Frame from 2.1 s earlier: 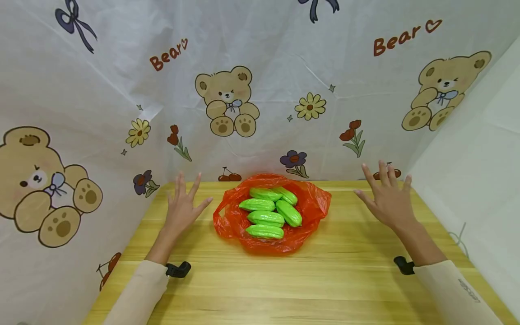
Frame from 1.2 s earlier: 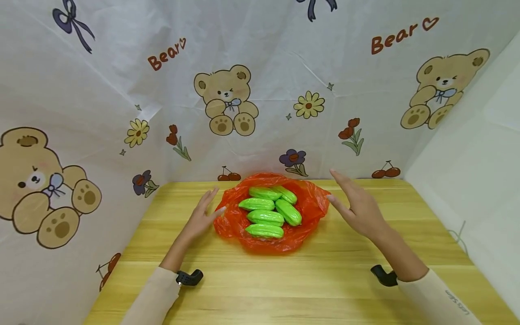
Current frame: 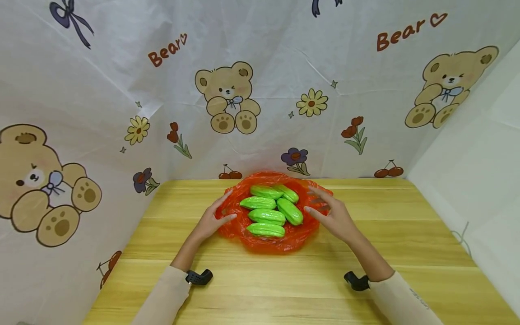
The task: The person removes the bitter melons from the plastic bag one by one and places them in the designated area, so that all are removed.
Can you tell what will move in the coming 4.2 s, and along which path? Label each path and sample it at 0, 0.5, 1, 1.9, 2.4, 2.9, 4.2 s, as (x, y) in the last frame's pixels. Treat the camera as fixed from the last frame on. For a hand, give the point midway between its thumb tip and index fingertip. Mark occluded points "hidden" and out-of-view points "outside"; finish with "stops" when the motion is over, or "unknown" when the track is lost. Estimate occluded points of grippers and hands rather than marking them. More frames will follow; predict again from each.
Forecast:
right hand: (310, 199) (307, 201) (303, 204) (300, 208) stops

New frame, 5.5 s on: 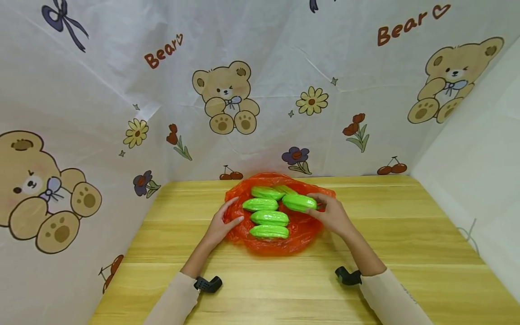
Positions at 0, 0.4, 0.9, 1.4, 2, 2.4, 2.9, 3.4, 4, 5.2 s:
green bitter melon: (299, 202) (300, 201) (301, 203) (305, 200) (312, 195) (320, 190) (330, 186) (338, 183) (347, 182) (361, 183)
right hand: (310, 204) (313, 203) (316, 203) (321, 198) (329, 192) (338, 188) (349, 185) (359, 183) (367, 182) (381, 183)

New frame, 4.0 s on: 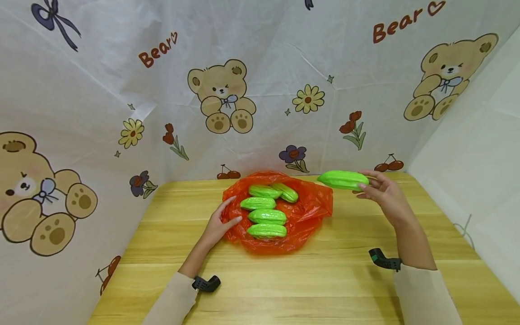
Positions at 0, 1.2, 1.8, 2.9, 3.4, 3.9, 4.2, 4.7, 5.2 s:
green bitter melon: (344, 180) (357, 180) (359, 184) (359, 193) (359, 198) (357, 201) stops
right hand: (364, 180) (378, 180) (380, 185) (380, 194) (381, 198) (379, 202) stops

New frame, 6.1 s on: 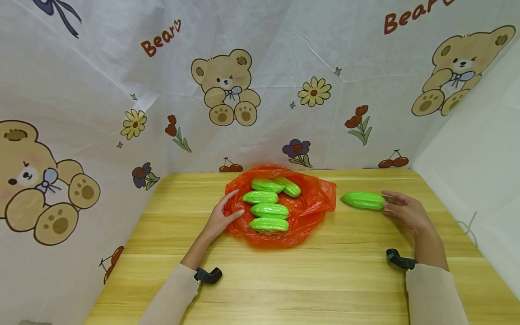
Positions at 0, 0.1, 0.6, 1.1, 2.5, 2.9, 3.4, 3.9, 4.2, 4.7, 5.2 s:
right hand: (387, 198) (389, 197) (389, 190) (384, 183) (348, 182) (331, 188) (315, 197) (301, 203) (296, 206) (290, 213) (286, 219)

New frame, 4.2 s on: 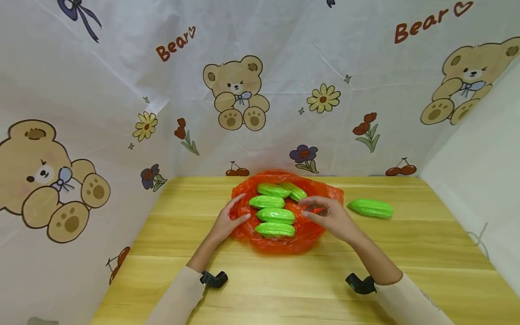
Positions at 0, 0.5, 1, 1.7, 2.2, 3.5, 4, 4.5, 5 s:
green bitter melon: (275, 229) (275, 229) (275, 229) (275, 229) (275, 230) (275, 231) (277, 228) (280, 223) (288, 222)
right hand: (304, 211) (298, 218) (293, 224) (290, 230) (289, 231) (287, 233) (289, 229) (295, 222) (304, 221)

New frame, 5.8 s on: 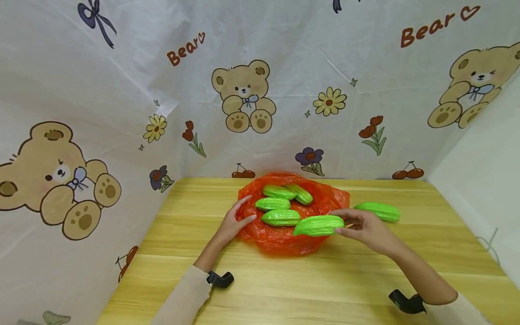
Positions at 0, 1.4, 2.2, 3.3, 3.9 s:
green bitter melon: (319, 226) (369, 218) (390, 218) (388, 222) (382, 224)
right hand: (337, 223) (393, 218) (414, 218) (410, 223) (405, 225)

